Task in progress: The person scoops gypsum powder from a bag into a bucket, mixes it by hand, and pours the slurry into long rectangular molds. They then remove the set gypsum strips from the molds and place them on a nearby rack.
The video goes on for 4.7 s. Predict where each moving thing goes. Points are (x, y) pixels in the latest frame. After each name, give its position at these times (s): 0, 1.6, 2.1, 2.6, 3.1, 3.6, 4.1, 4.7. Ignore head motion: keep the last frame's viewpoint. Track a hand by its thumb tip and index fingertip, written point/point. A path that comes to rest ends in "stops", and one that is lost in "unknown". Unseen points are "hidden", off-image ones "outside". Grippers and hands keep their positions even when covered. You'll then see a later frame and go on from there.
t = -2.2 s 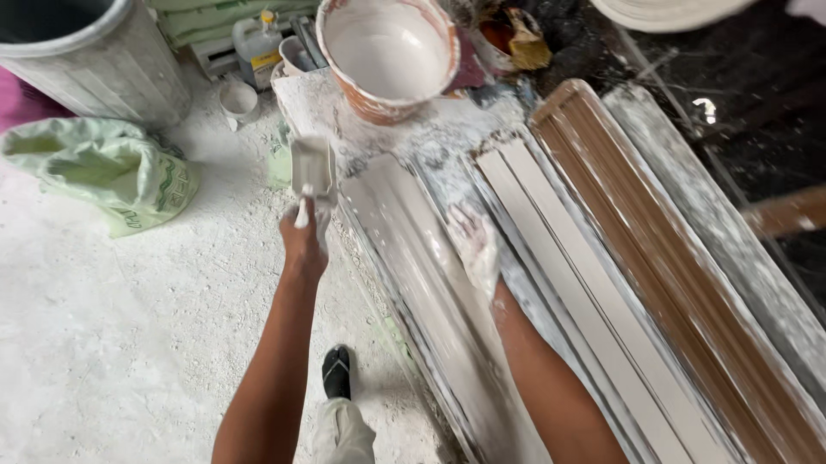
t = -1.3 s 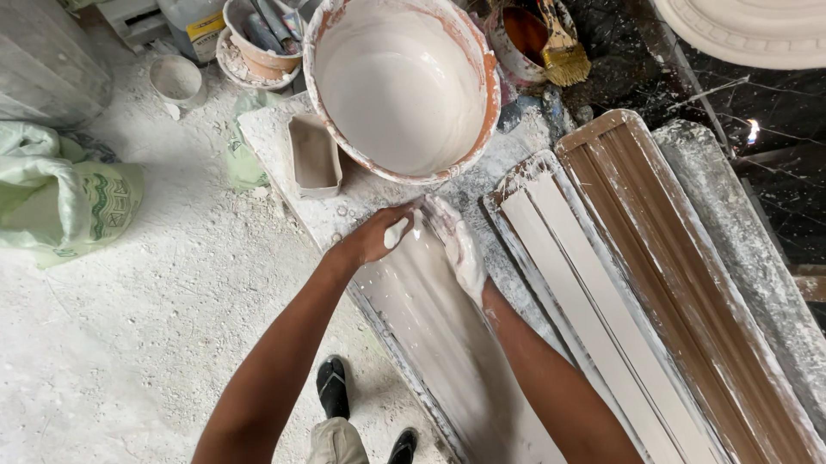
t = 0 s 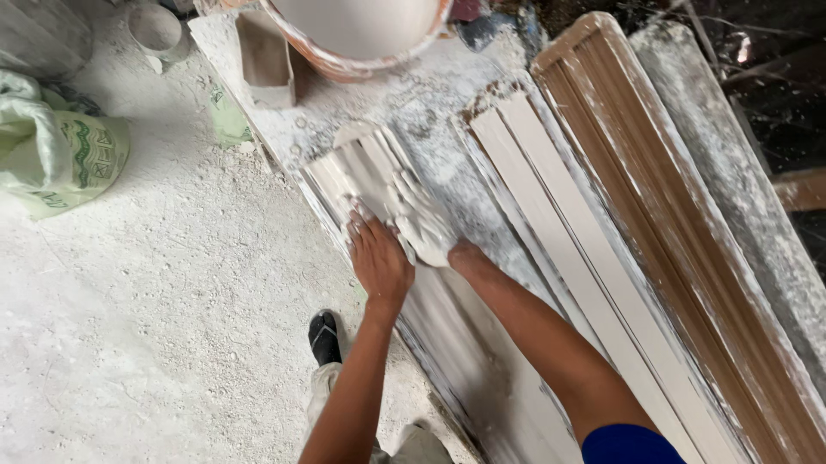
left hand: (390, 227)/(362, 210) outside outside outside outside outside outside outside
right hand: (400, 220)/(393, 183) outside outside outside outside outside outside outside

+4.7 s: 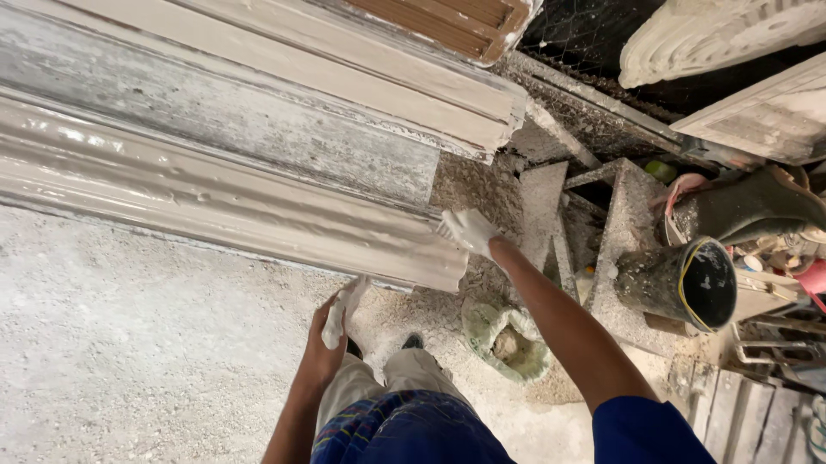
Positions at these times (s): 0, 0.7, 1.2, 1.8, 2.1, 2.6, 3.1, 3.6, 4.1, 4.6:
long mold coated with wet gypsum: (219, 204) (219, 204) (219, 204) (219, 204) (239, 207) (212, 196) (210, 194) (200, 194) (210, 213) (210, 213)
left hand: (345, 311)/(350, 290) (334, 321)/(338, 290) (342, 315)/(346, 283) (415, 305)/(410, 302) (438, 288)/(430, 278) (440, 272)/(426, 274) (426, 273)/(418, 277) (420, 279)/(413, 277) (415, 315)/(400, 305) (491, 382)/(491, 377)
right hand: (449, 215)/(453, 240) (429, 196)/(437, 227) (426, 190)/(425, 211) (469, 213)/(464, 209) (447, 214)/(444, 210) (441, 207)/(446, 210) (451, 209)/(447, 207) (441, 211)/(444, 216) (515, 241)/(507, 235) (633, 453)/(620, 438)

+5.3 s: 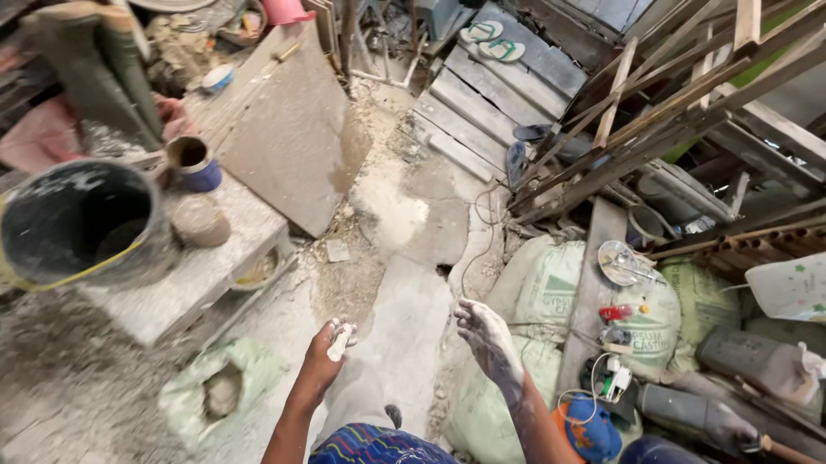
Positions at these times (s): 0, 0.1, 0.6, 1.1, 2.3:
left hand: (344, 343)/(348, 324) (363, 310)/(366, 291) (433, 99)/(432, 92) (471, 15)/(462, 19) (404, 51)/(399, 61)
right hand: (477, 308)/(463, 303) (490, 274)/(477, 271) (515, 92)/(504, 95) outside (408, 45)/(409, 52)

